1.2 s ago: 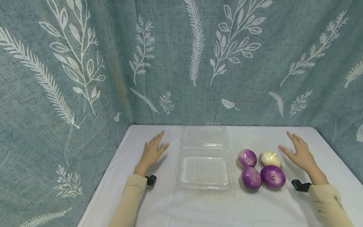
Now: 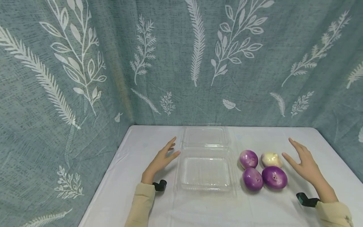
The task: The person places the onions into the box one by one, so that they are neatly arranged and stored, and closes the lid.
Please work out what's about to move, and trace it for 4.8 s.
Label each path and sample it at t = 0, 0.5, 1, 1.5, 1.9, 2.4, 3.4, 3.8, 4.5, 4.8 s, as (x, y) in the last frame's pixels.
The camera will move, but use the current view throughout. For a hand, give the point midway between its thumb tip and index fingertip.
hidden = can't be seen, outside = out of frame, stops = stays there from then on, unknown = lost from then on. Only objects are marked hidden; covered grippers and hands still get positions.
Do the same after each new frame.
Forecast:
large dark purple onion: (275, 178) (275, 178) (275, 178) (275, 178) (275, 178) (275, 178) (275, 177) (275, 176) (273, 169) (270, 166)
left hand: (171, 143) (175, 146) (176, 148) stops
right hand: (277, 145) (277, 149) (276, 153) (272, 158) (269, 164) (266, 172) (265, 176) (267, 175) (265, 168) (262, 166)

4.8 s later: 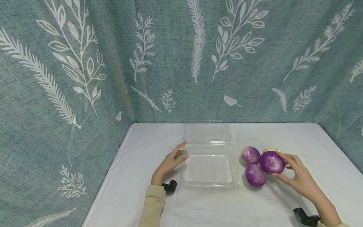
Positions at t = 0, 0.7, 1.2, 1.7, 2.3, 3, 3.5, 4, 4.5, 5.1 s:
large dark purple onion: (272, 163) (262, 158) (256, 157) (252, 157) (245, 158) (236, 160) (231, 161) (229, 164) (228, 167) (227, 169)
right hand: (264, 162) (254, 157) (249, 156) (244, 157) (238, 157) (229, 158) (225, 160) (222, 163) (221, 165) (220, 167)

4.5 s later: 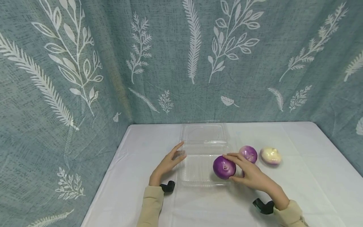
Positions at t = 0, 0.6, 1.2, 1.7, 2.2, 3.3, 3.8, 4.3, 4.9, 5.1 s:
right hand: (218, 165) (217, 167) (216, 168) (216, 168) (215, 169) (217, 169) (220, 167) (226, 164) (232, 166) (234, 168)

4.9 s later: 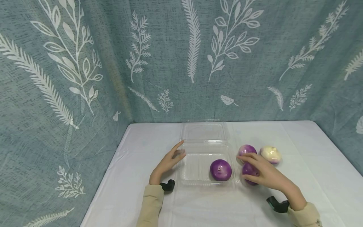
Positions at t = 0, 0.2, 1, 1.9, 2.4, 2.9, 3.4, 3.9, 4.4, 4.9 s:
medium oval purple onion: (252, 173) (252, 173) (252, 173) (253, 172) (252, 171) (250, 165) (246, 159) (237, 159) (230, 160) (225, 160)
right hand: (232, 166) (233, 167) (237, 171) (239, 170) (239, 169) (238, 163) (234, 157) (226, 157) (218, 158) (214, 158)

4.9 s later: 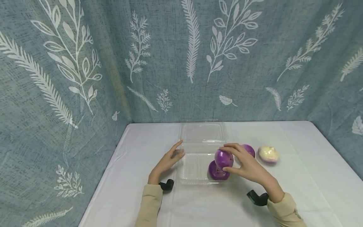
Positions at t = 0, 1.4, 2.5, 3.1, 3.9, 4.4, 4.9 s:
medium oval purple onion: (224, 159) (209, 162) (202, 165) (200, 166) (199, 167) stops
right hand: (213, 158) (198, 161) (193, 164) (191, 165) (189, 165) stops

